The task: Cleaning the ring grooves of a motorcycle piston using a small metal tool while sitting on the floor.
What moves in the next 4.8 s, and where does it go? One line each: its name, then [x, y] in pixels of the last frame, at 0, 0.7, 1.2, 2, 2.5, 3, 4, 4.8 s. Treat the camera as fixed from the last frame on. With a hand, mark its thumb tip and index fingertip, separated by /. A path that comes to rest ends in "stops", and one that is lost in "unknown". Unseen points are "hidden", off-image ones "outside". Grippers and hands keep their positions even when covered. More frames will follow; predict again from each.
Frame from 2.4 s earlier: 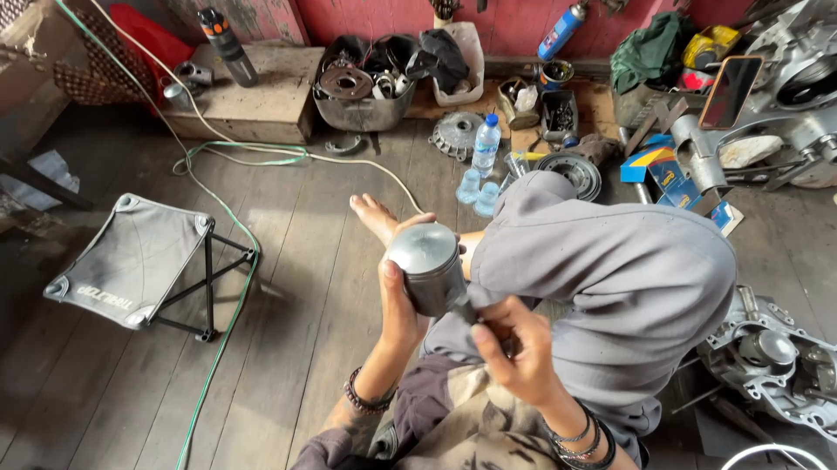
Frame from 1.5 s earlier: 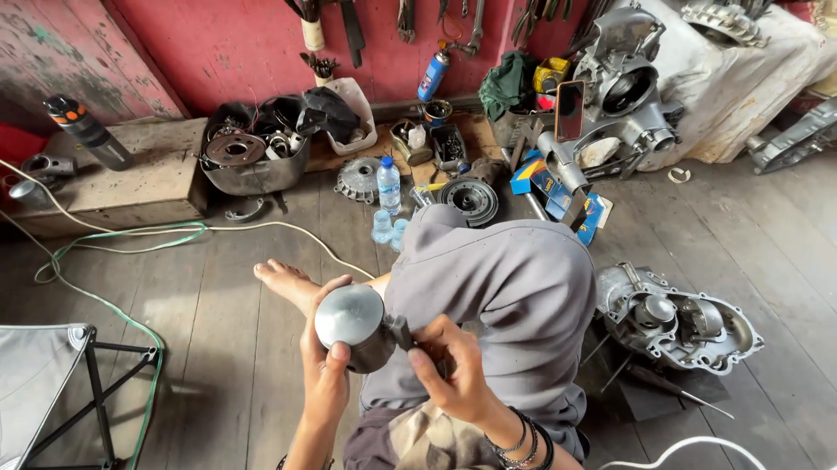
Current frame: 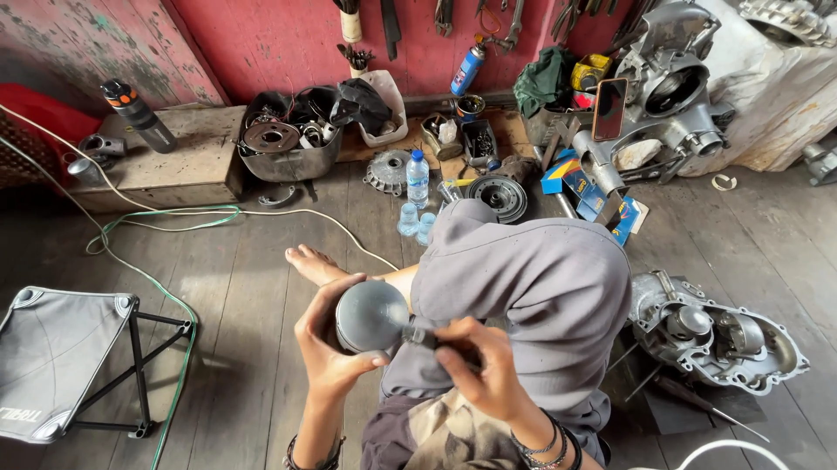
silver motorcycle piston: [370, 319] [392, 340] [398, 337] [399, 335] [398, 328] [397, 333] [396, 337] [392, 340]
small dark metal cleaning tool: [429, 338] [449, 331] [452, 347] [450, 326] [432, 365] [447, 335] [445, 359] [447, 345]
left hand: [396, 358]/[362, 278] [434, 374]/[410, 305] [436, 374]/[417, 307] [434, 372]/[417, 301] [425, 362]/[413, 299] [435, 365]/[413, 302] [434, 371]/[410, 303] [433, 380]/[405, 303]
right hand: [434, 356]/[432, 344] [454, 342]/[449, 331] [452, 357]/[450, 346] [457, 337]/[450, 328] [445, 373]/[441, 365] [451, 345]/[449, 338] [449, 366]/[450, 360] [449, 357]/[450, 349]

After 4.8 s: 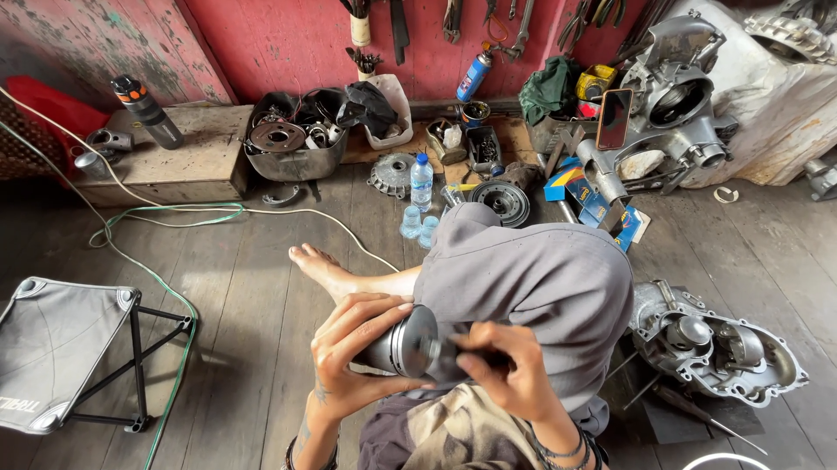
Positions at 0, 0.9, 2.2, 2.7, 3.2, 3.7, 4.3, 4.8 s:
small dark metal cleaning tool: [452, 350] [441, 374] [454, 351] [453, 341] [446, 379] [456, 335] [455, 352] [454, 364]
left hand: [439, 384]/[413, 307] [435, 386]/[404, 308] [435, 395]/[407, 311] [439, 399]/[409, 313] stops
right hand: [454, 362]/[455, 354] [453, 381]/[450, 370] [463, 362]/[461, 351] [465, 352]/[457, 340] [460, 386]/[460, 376] [469, 347]/[461, 335] [463, 364]/[461, 352] [465, 369]/[464, 361]

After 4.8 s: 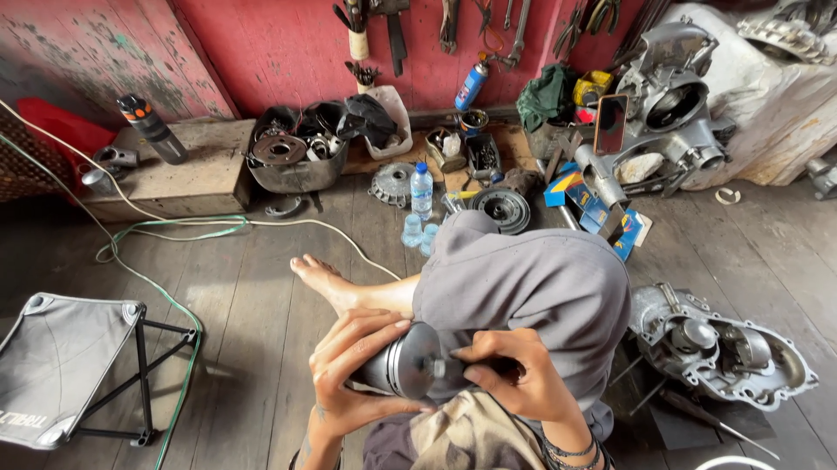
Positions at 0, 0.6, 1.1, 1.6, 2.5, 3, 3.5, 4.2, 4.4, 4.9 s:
small dark metal cleaning tool: [454, 369] [454, 364] [455, 353] [452, 378] [452, 338] [445, 380] [453, 344] [454, 341] [446, 380] [458, 352]
left hand: [439, 410]/[409, 325] [439, 407]/[410, 325] [441, 411]/[410, 326] [443, 408]/[412, 327] [442, 389]/[419, 317] [440, 392]/[422, 319] [446, 387]/[423, 317] [446, 391]/[425, 319] stops
right hand: [465, 375]/[464, 366] [463, 373]/[464, 364] [465, 364]/[461, 351] [465, 384]/[466, 374] [465, 351]/[462, 344] [464, 386]/[459, 375] [464, 352]/[460, 347] [466, 350]/[461, 345] [462, 387]/[459, 377] [465, 361]/[457, 351]

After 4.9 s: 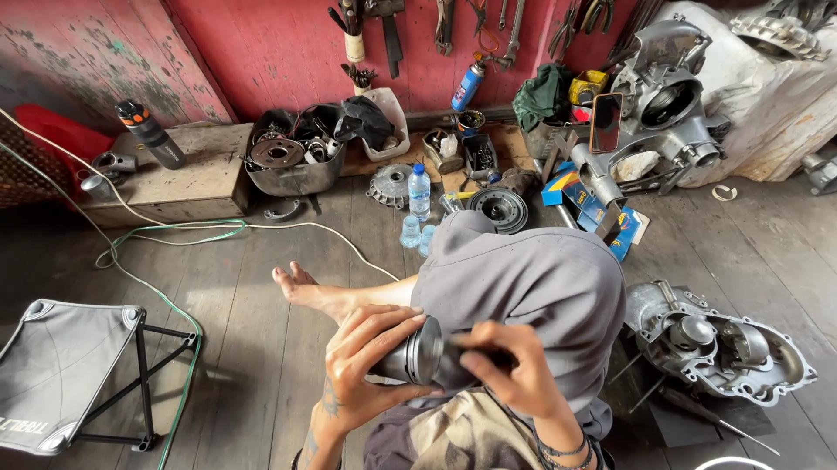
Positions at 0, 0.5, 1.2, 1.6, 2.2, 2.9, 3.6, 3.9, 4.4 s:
silver motorcycle piston: [408, 351] [405, 353] [403, 355] [403, 353] [399, 347] [380, 340] [384, 350] [382, 350] [380, 359]
small dark metal cleaning tool: [454, 351] [453, 364] [455, 363] [445, 380] [453, 335] [436, 344] [429, 380] [427, 384] [437, 374]
left hand: [445, 392]/[424, 319] [444, 397]/[425, 320] [444, 399]/[418, 323] [443, 396]/[419, 320] [440, 387]/[409, 314] [369, 348]/[387, 297] [380, 372]/[396, 311] [384, 379]/[392, 312] [388, 396]/[386, 316]
right hand: [461, 360]/[453, 350] [465, 372]/[462, 365] [464, 374]/[467, 372] [460, 387]/[457, 377] [462, 350]/[455, 338] [439, 350]/[441, 339] [432, 382]/[454, 372] [432, 386]/[451, 376] [439, 375]/[447, 363]

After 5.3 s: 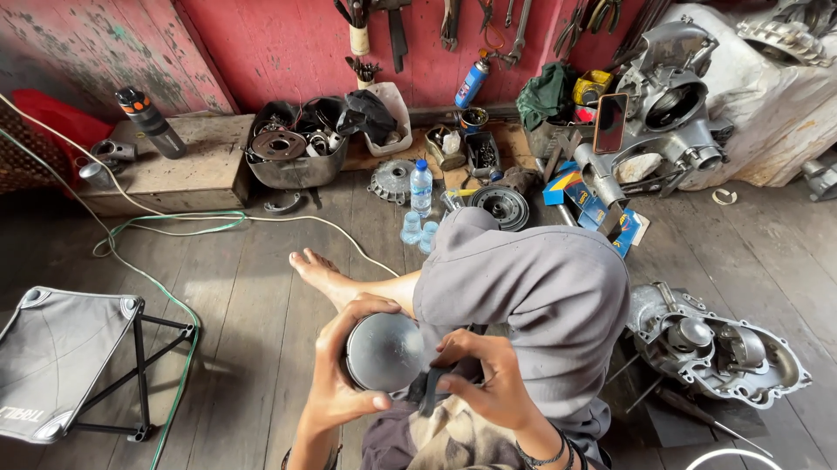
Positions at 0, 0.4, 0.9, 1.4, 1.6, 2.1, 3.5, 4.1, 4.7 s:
silver motorcycle piston: [385, 352] [381, 344] [391, 338] [377, 329] [373, 333] [374, 334] [382, 335] [378, 337] [388, 327]
small dark metal cleaning tool: [430, 386] [433, 375] [443, 349] [420, 372] [431, 343] [420, 369] [435, 351] [428, 365] [419, 367]
left hand: [399, 402]/[397, 312] [384, 392]/[385, 299] [383, 366]/[393, 293] [394, 367]/[355, 288] [413, 373]/[359, 281] [411, 374]/[355, 297] [420, 372]/[368, 295] [416, 375]/[361, 317] [415, 373]/[371, 304]
right hand: [435, 385]/[440, 370] [439, 378]/[450, 376] [447, 362]/[461, 367] [428, 381]/[440, 382] [437, 356]/[450, 360] [421, 381]/[429, 383] [433, 363]/[434, 368] [422, 374]/[436, 380] [417, 382]/[433, 383]

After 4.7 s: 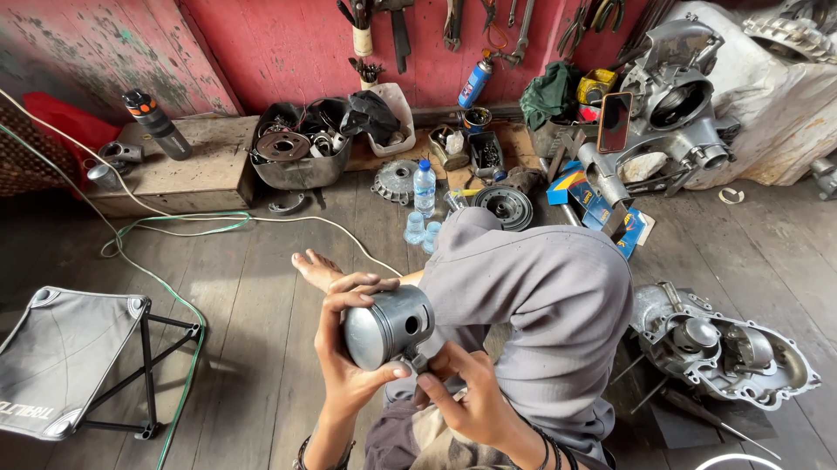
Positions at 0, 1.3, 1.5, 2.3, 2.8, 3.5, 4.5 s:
silver motorcycle piston: [388, 326] [407, 320] [409, 327] [402, 318] [399, 318] [402, 321] [399, 325]
small dark metal cleaning tool: [420, 366] [453, 334] [461, 340] [447, 337] [422, 368] [425, 374] [449, 347]
left hand: [415, 372]/[371, 303] [375, 329]/[387, 285] [371, 351]/[396, 280] [389, 347]/[390, 276] [384, 348]/[390, 286] [388, 355]/[396, 291] [386, 358]/[391, 289]
right hand: [418, 381]/[434, 382] [445, 347]/[450, 340] [452, 352]/[457, 346] [448, 346]/[439, 348] [426, 374]/[421, 392] [426, 380]/[420, 400] [449, 361]/[437, 378]

